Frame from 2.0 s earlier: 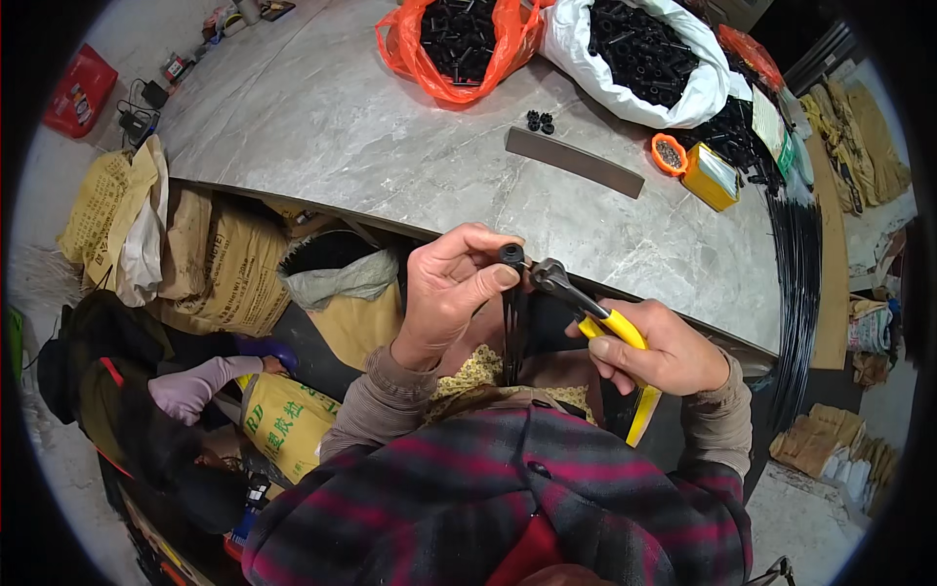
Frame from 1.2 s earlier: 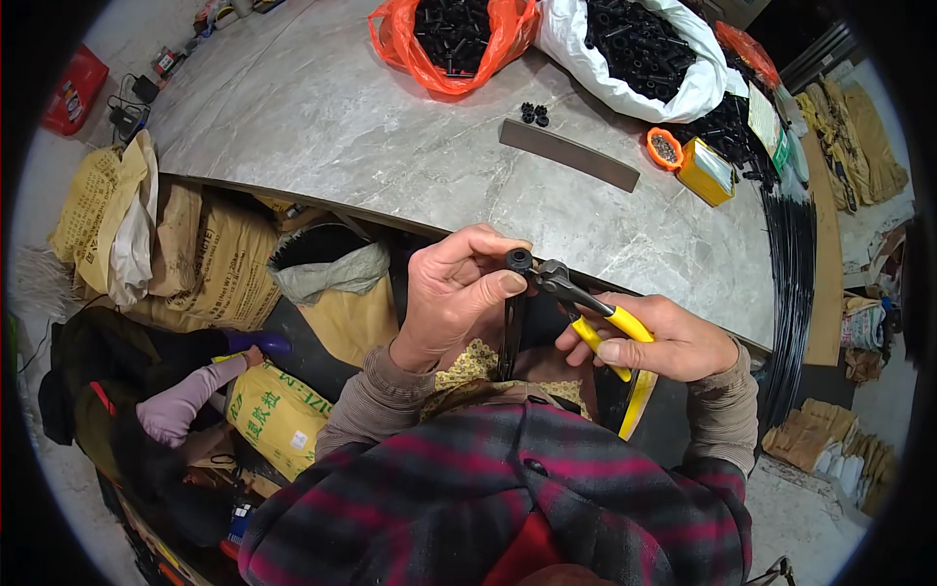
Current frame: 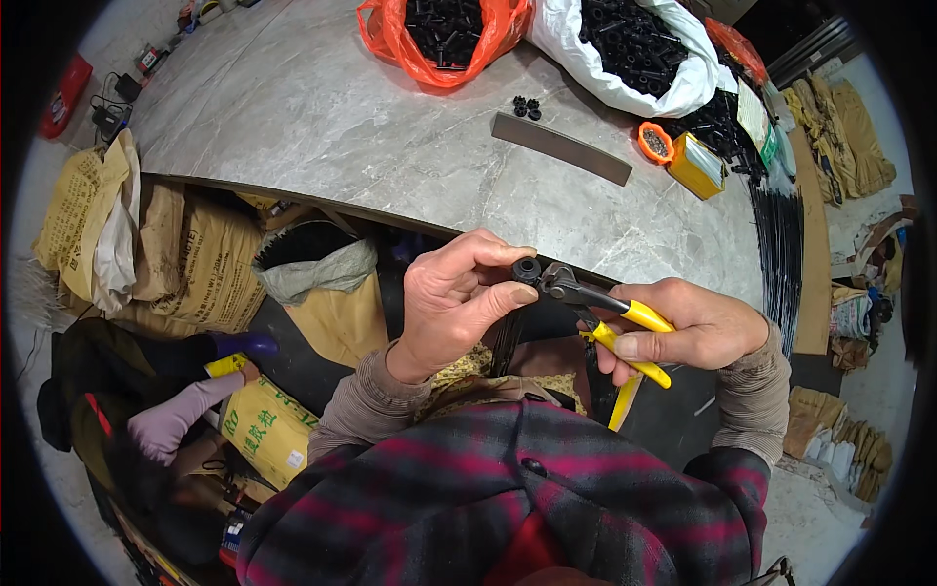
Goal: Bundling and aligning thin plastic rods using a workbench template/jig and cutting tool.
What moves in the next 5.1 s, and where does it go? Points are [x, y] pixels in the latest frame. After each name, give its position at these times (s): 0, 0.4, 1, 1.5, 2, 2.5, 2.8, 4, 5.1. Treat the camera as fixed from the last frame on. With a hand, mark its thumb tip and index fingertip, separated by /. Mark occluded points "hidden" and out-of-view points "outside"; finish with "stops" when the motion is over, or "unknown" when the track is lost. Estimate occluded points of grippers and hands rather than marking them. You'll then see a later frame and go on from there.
yellow-handled cutting pliers: [603, 311] [613, 316] [604, 311] [617, 313] [611, 311] [594, 297] [592, 308] [685, 254] [685, 254]
black umbrella frame with hub: [508, 325] [509, 329] [503, 326] [508, 326] [510, 324] [503, 315] [501, 315] [405, 243] [564, 386]
left hand: [531, 293]/[528, 256] [535, 299]/[532, 262] [523, 291]/[521, 257] [518, 288]/[519, 255] [525, 287]/[522, 251] [502, 270]/[498, 240] [498, 275]/[493, 239] [468, 295]/[472, 288] [558, 420]/[550, 416]
right hand: [615, 350]/[592, 338] [623, 356]/[607, 347] [609, 352]/[592, 342] [627, 348]/[610, 332] [609, 349]/[606, 342] [586, 330]/[582, 329] [584, 336]/[577, 332] [623, 283]/[629, 267] [668, 365]/[660, 383]

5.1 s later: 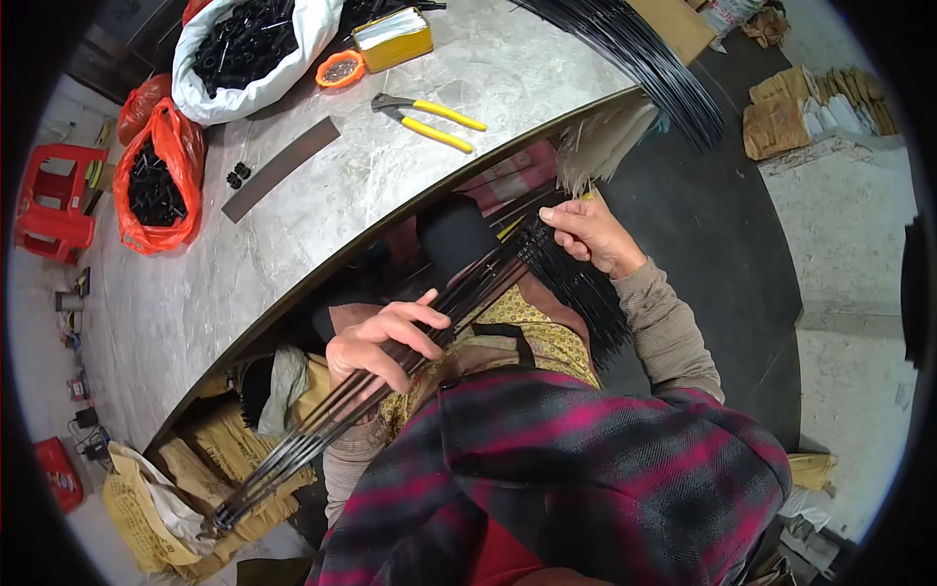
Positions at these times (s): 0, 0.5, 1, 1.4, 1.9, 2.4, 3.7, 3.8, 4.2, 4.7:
black umbrella frame with hub: [417, 344] [501, 247] [571, 182] [540, 189] [554, 227] [588, 237] [547, 228] [546, 226] [560, 222] [653, 210]
left hand: [380, 403]/[403, 391] [408, 287]/[403, 258] [453, 261]/[442, 218] [457, 213]/[467, 218] [426, 210]/[442, 196] [496, 224]/[501, 191] [546, 344]/[543, 335] [547, 342]/[546, 335] [510, 319]/[413, 258] [574, 352]/[576, 271]
right hand: [546, 208]/[558, 229] [670, 112]/[678, 164] outside/[642, 28] outside/[569, 30] outside/[584, 46] [726, 44]/[692, 81] outside/[586, 41] outside/[585, 41] [645, 11]/[628, 55] [763, 42]/[732, 63]

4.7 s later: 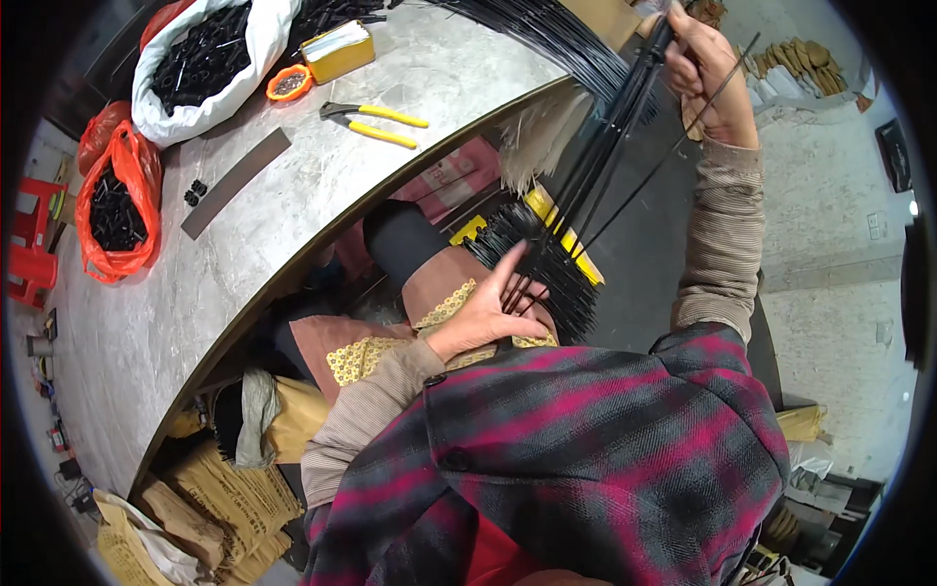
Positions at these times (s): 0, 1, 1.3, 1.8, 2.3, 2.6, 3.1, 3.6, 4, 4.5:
black umbrella frame with hub: [589, 173] [554, 246] hidden hidden hidden hidden hidden hidden hidden hidden
bunch of thin black umbrella ribs: hidden hidden hidden hidden hidden hidden hidden hidden [518, 29] outside
left hand: [537, 326]/[526, 250] [427, 251]/[424, 225] [383, 288]/[372, 267] [367, 308]/[357, 294] [370, 312]/[364, 299] [370, 313]/[365, 301] [376, 311]/[371, 299] [378, 311]/[372, 298] [376, 315]/[372, 302] [375, 319]/[369, 306]
right hand: [672, 5]/[645, 29] [557, 258]/[572, 254] [540, 293]/[555, 270] [494, 269]/[495, 257] [479, 112]/[483, 109] [528, 57]/[540, 37] [528, 55]/[537, 41] [528, 55]/[536, 44] [529, 40]/[537, 39] outside

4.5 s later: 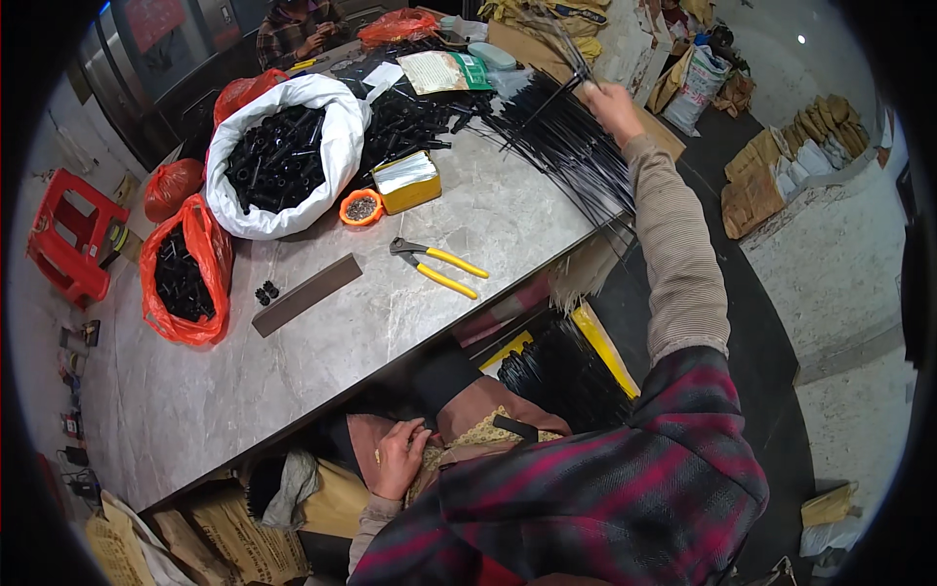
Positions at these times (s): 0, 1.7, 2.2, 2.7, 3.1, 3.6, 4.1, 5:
bunch of thin black umbrella ribs: [583, 91] [287, 342] [282, 376] [289, 372] [295, 360] [279, 362] [276, 382] [278, 396]
left hand: [426, 434]/[422, 421] [185, 361]/[180, 339] [200, 382]/[200, 370] [203, 386]/[210, 378] [215, 405]/[216, 395] [314, 473]/[320, 460] [283, 427]/[283, 413] [296, 410]/[290, 409]
right hand: [582, 89]/[586, 106] [382, 390]/[377, 401] [384, 406]/[380, 417] [387, 404]/[387, 414] [379, 409]/[382, 416] [360, 410]/[363, 414] [352, 420]/[352, 421] [352, 428]/[346, 435]

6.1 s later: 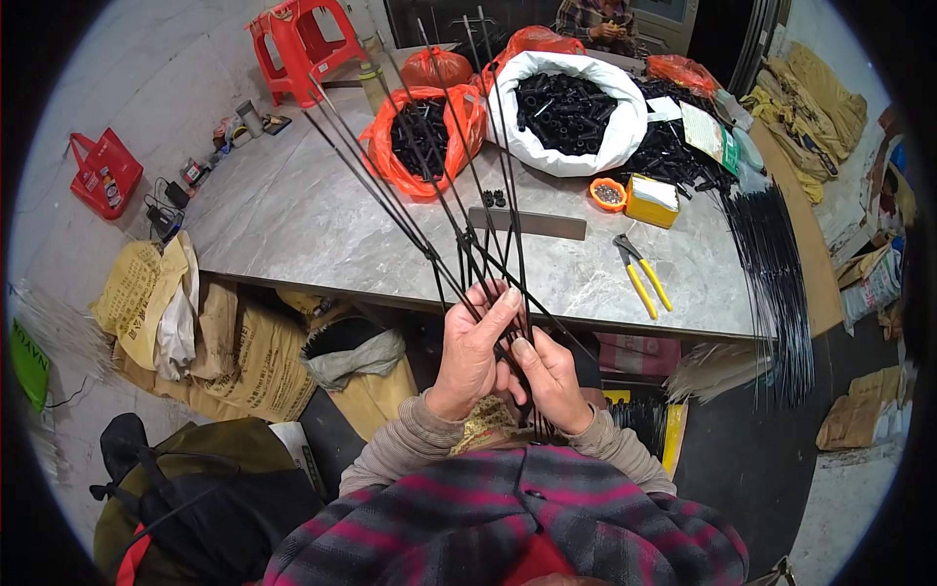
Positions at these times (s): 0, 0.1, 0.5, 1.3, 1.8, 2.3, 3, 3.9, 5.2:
bunch of thin black umbrella ribs: [480, 261] [485, 261] [499, 267] [514, 252] [544, 247] [511, 243] [551, 229] [549, 256] [533, 281]
left hand: [507, 292]/[511, 292] [512, 296]/[519, 297] [518, 302]/[532, 319] [439, 268]/[455, 276] [531, 273]/[554, 279] [504, 249]/[533, 268] [540, 264]/[558, 262] [539, 322]/[546, 324] [523, 347]/[530, 347]
right hand: [521, 342]/[501, 341] [524, 339]/[506, 339] [533, 337]/[514, 339] [573, 313]/[556, 314] [535, 325]/[524, 324] [584, 261]/[524, 275] [568, 209]/[533, 195] [588, 188]/[525, 203] [516, 309]/[515, 298]

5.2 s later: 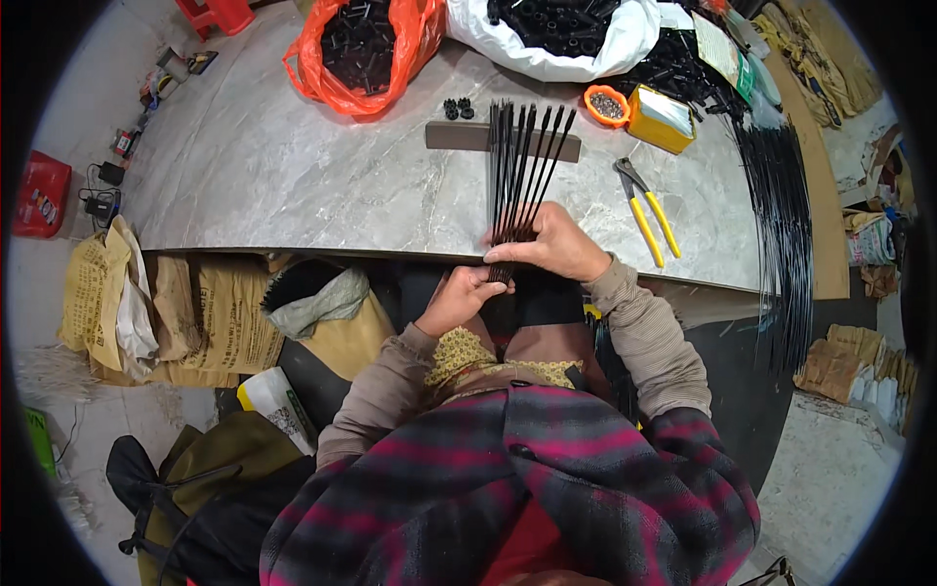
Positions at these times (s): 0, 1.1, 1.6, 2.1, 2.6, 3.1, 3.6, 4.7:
left hand: [502, 287]/[510, 286] [539, 164]/[558, 142] [530, 175]/[552, 149] [516, 151]/[529, 140] [528, 167]/[546, 157] [513, 186]/[525, 184] [513, 225]/[524, 229] [519, 215]/[517, 225]
right hand: [494, 258]/[491, 240] [487, 260]/[494, 247] [486, 262]/[495, 249] [484, 255]/[492, 246] [483, 259]/[490, 249] [516, 228]/[506, 219] [485, 190]/[496, 175] [535, 166]/[518, 150]

